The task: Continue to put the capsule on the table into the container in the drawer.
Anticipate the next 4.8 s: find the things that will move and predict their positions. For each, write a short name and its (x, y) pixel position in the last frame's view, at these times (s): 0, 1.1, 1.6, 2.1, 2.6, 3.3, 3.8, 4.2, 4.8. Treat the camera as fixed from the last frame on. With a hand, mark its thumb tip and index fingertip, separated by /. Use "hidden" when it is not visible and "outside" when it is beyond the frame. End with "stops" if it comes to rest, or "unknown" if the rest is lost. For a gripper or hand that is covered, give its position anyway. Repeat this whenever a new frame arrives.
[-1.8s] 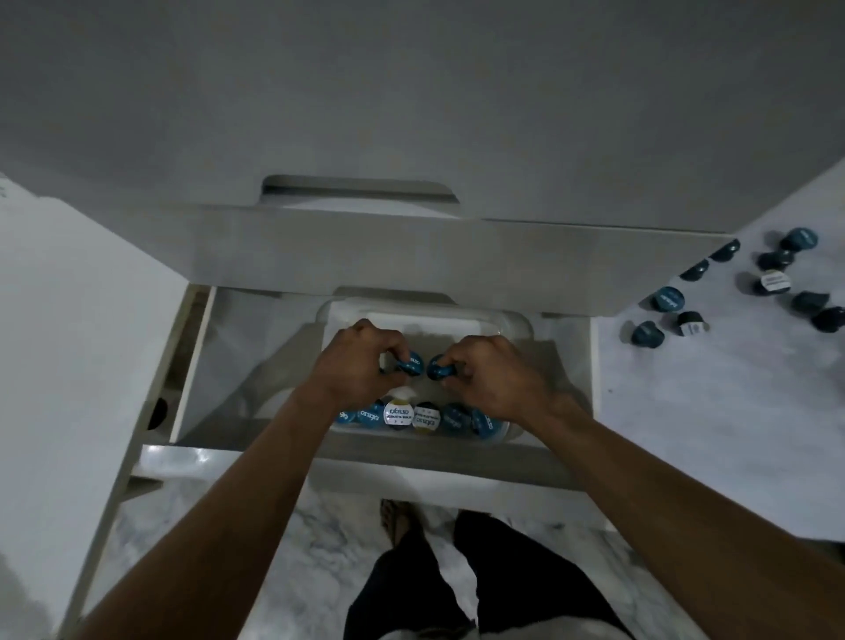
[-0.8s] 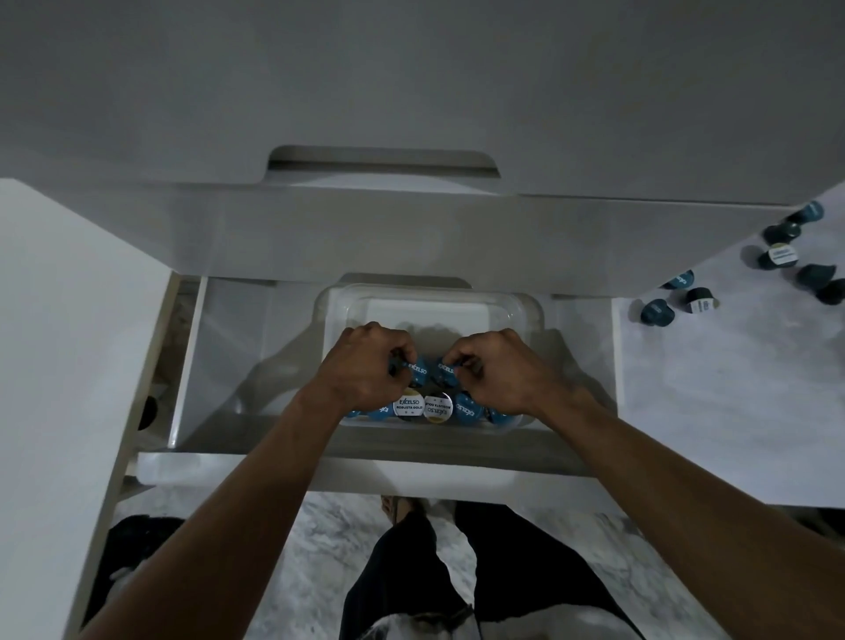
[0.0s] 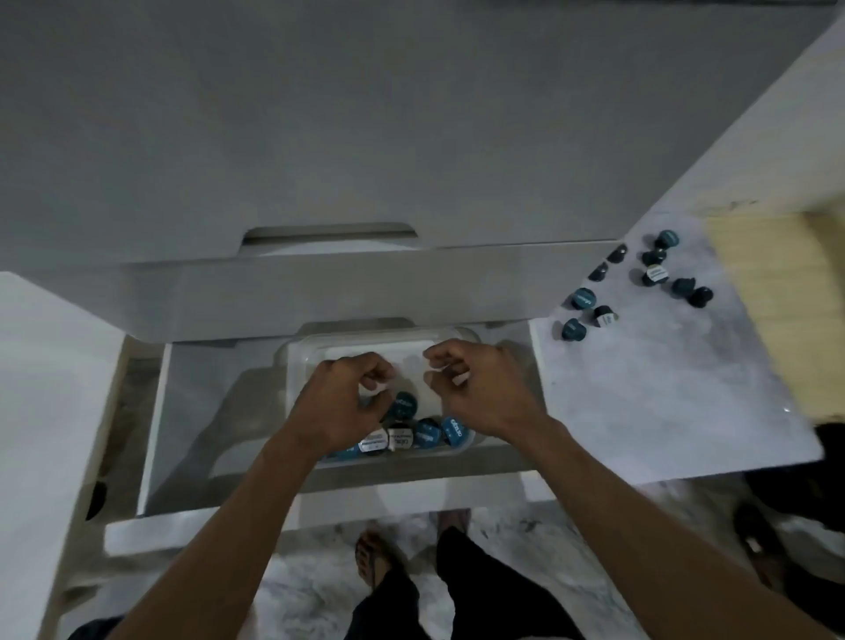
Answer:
blue coffee capsule: (573, 330) (573, 330) (569, 331) (581, 332) (583, 338) (623, 354) (660, 436) (398, 404) (406, 374)
white-lidded coffee capsule: (603, 315) (603, 315) (600, 315) (601, 313) (607, 313) (657, 345) (721, 405) (488, 394) (443, 381)
left hand: (389, 395)/(392, 379) (637, 367)/(620, 359) (583, 318)/(553, 323) (593, 329)/(581, 327) (598, 345)/(579, 333) (635, 364)/(620, 353) (672, 452)/(656, 432) (412, 416)/(393, 397) (411, 382)/(407, 368)
right hand: (430, 376)/(425, 355) (719, 358)/(714, 341) (628, 333)/(600, 319) (614, 327)/(600, 315) (610, 325)/(611, 309) (659, 359)/(665, 346) (720, 429)/(730, 406) (487, 411)/(493, 396) (439, 383)/(439, 374)

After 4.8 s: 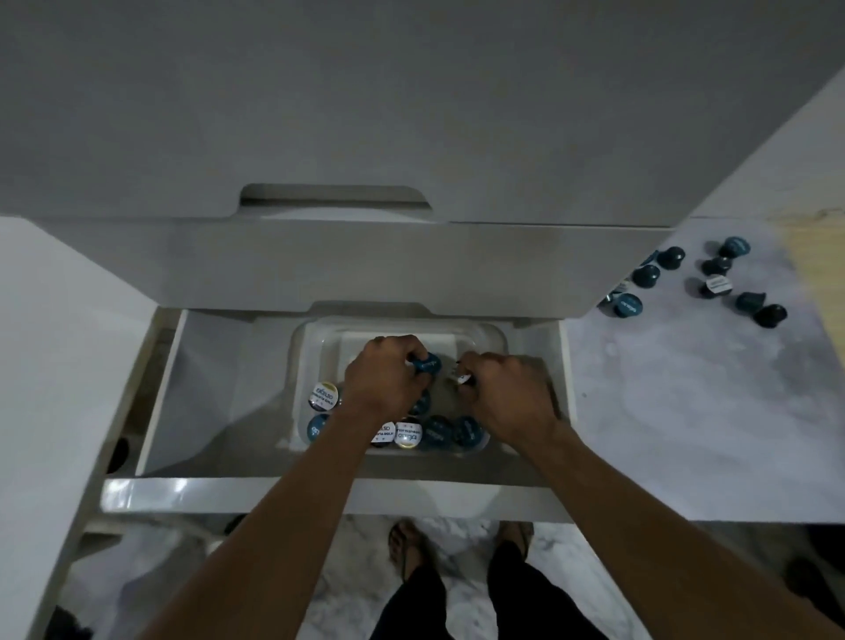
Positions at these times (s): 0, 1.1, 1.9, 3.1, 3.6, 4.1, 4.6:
blue coffee capsule: (425, 364) (445, 389) (438, 400) stops
white-lidded coffee capsule: (463, 376) (469, 393) (469, 404) stops
blue coffee capsule: (770, 315) (770, 315) (770, 315) (770, 315) (775, 314) (789, 321) (776, 324)
left hand: (429, 373)/(427, 358) (439, 385)/(449, 368) (463, 373)/(453, 348) (764, 312)/(741, 289) (730, 301)/(719, 280) (732, 300)/(721, 284) (739, 298)/(725, 287)
right hand: (459, 377)/(461, 368) (475, 387)/(457, 372) (500, 364)/(505, 335) (835, 322)/(831, 299) (776, 318)/(774, 309) (778, 325)/(796, 311) (766, 328)/(772, 325)

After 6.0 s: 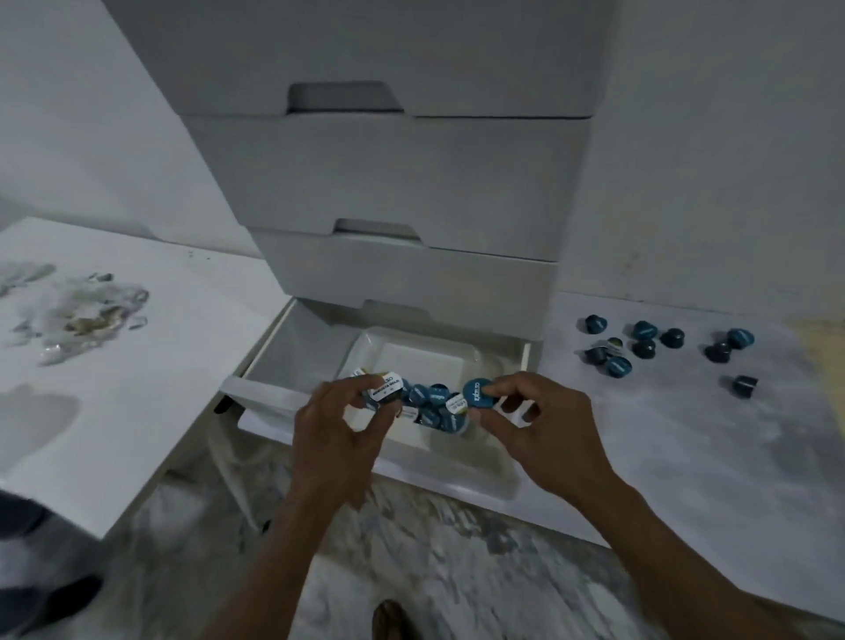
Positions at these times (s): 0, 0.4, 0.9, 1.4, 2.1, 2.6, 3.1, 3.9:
white-lidded coffee capsule: (384, 388) (334, 339) (367, 348) (372, 351) (367, 358) stops
blue coffee capsule: (479, 393) (413, 355) (391, 349) (389, 356) (385, 363) stops
left hand: (394, 406)/(382, 381) (338, 348)/(337, 331) (368, 353)/(372, 342) (372, 354)/(374, 345) (362, 355)/(370, 345) (361, 345)/(373, 327) (381, 349)/(379, 336) (667, 446)/(655, 434)
right hand: (478, 417)/(485, 398) (409, 371)/(416, 359) (389, 359)/(392, 349) (393, 366)/(391, 356) (400, 368)/(388, 359) (398, 364)/(390, 351) (394, 353)/(409, 338) (765, 455)/(765, 443)

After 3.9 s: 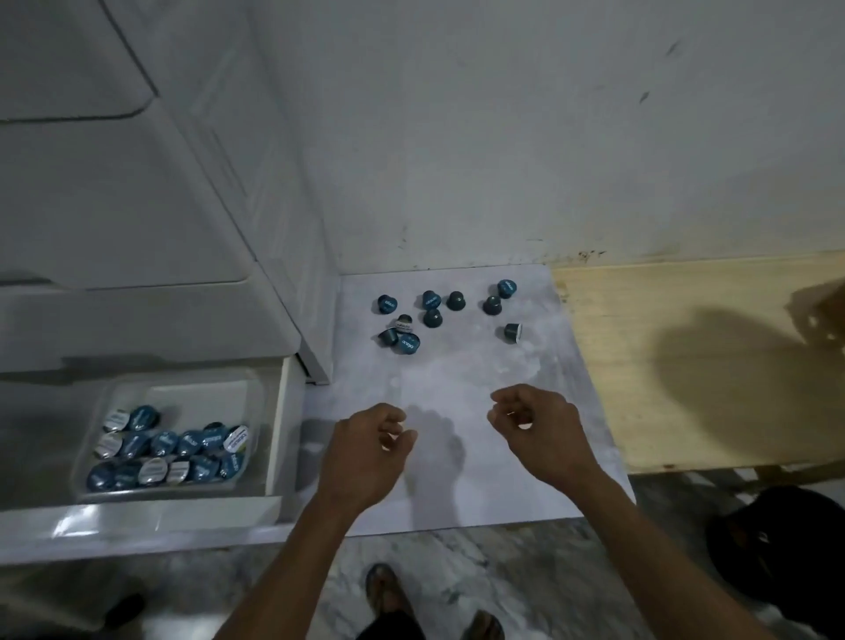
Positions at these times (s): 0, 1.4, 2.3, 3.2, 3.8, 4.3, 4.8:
blue coffee capsule: (407, 343) (409, 344) (407, 347) (414, 345) (392, 372) (137, 503) (118, 413)
blue coffee capsule: (432, 318) (433, 326) (429, 348) (445, 347) (442, 374) (252, 473) (180, 405)
left hand: (415, 433)/(406, 422) (416, 351)/(408, 343) (412, 354)/(403, 343) (421, 349)/(408, 341) (398, 383)/(385, 370) (141, 531)/(117, 508) (102, 425)/(105, 403)
right hand: (492, 414)/(493, 402) (432, 326)/(430, 313) (426, 346)/(428, 338) (445, 356)/(451, 342) (440, 390)/(447, 371) (247, 507)/(253, 476) (175, 420)/(178, 403)

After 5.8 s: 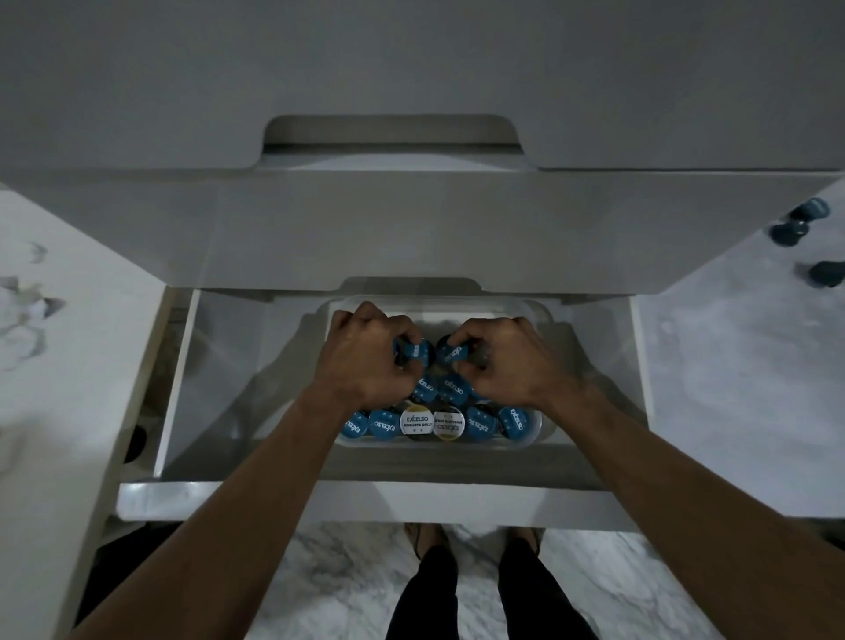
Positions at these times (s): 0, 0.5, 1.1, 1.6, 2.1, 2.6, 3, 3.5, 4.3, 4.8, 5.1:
blue coffee capsule: (811, 210) (811, 210) (811, 210) (811, 210) (811, 210) (811, 210) (811, 210) (811, 210) (811, 210) (838, 219) outside
white-lidded coffee capsule: (826, 273) (826, 273) (826, 273) (826, 273) (826, 273) (826, 273) (829, 275) (798, 275) outside outside outside
left hand: (418, 357)/(420, 333) (414, 357)/(420, 334) (437, 354)/(436, 323) outside outside outside (844, 224)/(826, 191) (826, 222)/(813, 202) outside/(838, 209) outside outside
right hand: (460, 365)/(450, 344) (458, 364)/(449, 347) (478, 358)/(484, 321) outside outside outside outside (814, 268)/(815, 259) outside outside outside

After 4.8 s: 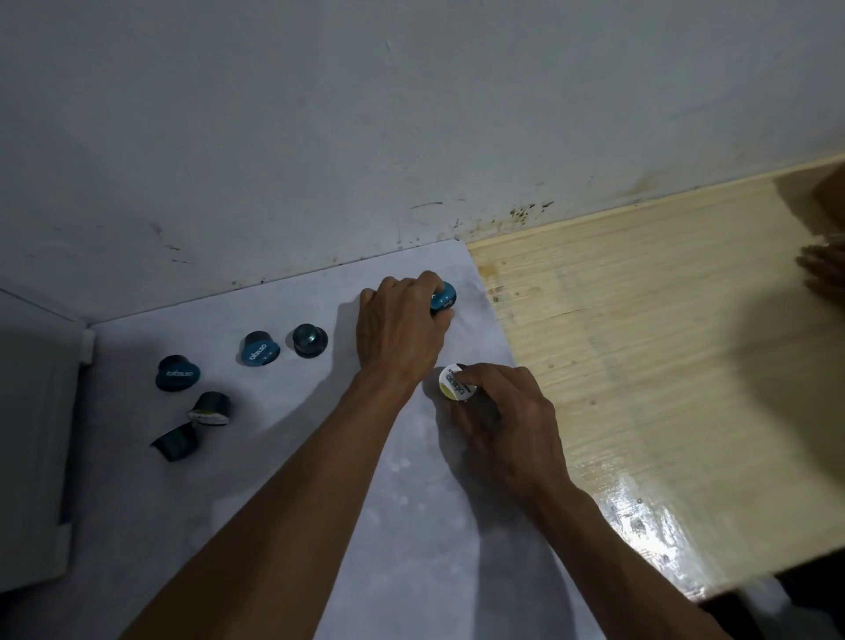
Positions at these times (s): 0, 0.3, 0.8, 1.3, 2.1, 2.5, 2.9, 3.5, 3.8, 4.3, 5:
blue coffee capsule: (442, 296) (442, 328) (310, 507) hidden outside outside outside outside outside outside outside
white-lidded coffee capsule: (457, 383) (475, 391) (433, 479) hidden outside outside outside outside outside outside outside
left hand: (449, 304)/(435, 280) (451, 343)/(438, 320) (333, 551)/(293, 514) unknown
right hand: (449, 400)/(460, 377) (469, 411)/(482, 383) (420, 525)/(444, 478) unknown

